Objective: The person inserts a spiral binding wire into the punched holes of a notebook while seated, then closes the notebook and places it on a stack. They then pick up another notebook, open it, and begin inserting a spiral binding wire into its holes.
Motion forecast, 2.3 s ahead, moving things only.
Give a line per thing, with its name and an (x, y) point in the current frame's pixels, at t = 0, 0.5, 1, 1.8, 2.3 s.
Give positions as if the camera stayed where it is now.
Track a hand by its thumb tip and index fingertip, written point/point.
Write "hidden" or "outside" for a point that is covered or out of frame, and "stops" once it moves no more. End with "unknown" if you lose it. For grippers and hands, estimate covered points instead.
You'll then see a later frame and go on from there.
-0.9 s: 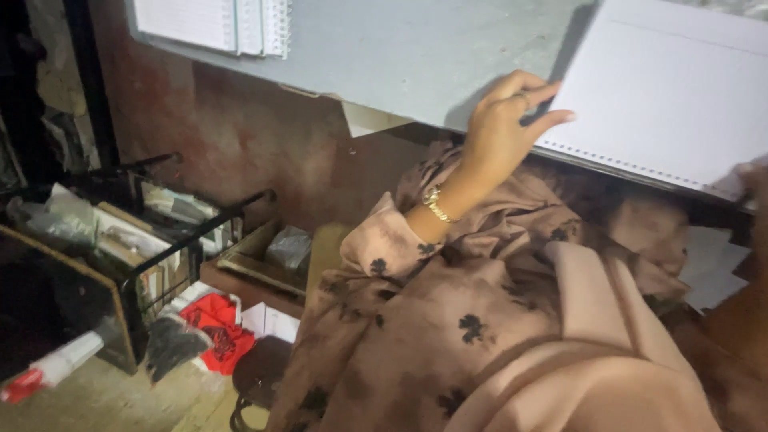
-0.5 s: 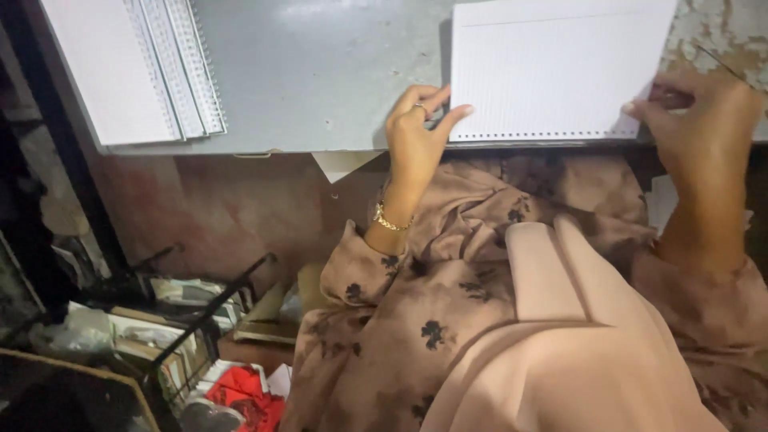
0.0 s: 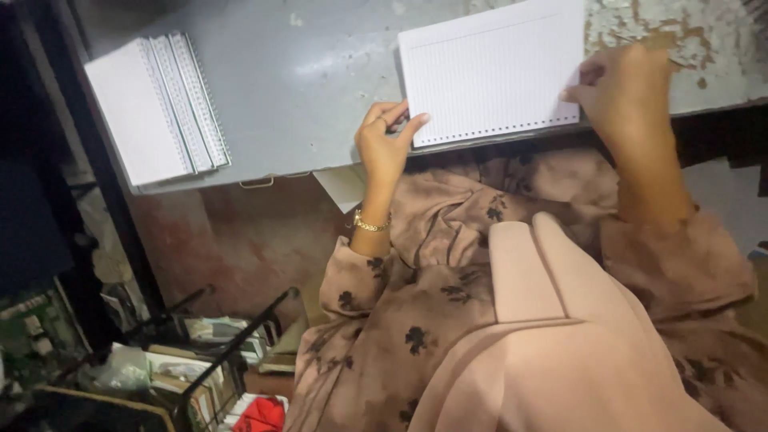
lined notebook with punched holes: (493, 72) (489, 67) (489, 69) (483, 95) (478, 101)
thin metal pin: (645, 47) (645, 47) (648, 53) (601, 139) hidden
left hand: (426, 116)/(409, 99) (429, 117)/(414, 100) (397, 116)/(408, 126) (379, 167)/(380, 149) (398, 170)/(416, 173)
right hand: (560, 92)/(579, 81) (578, 86)/(571, 98) (649, 49)/(652, 51) (602, 153)/(600, 154) (502, 166)/(504, 153)

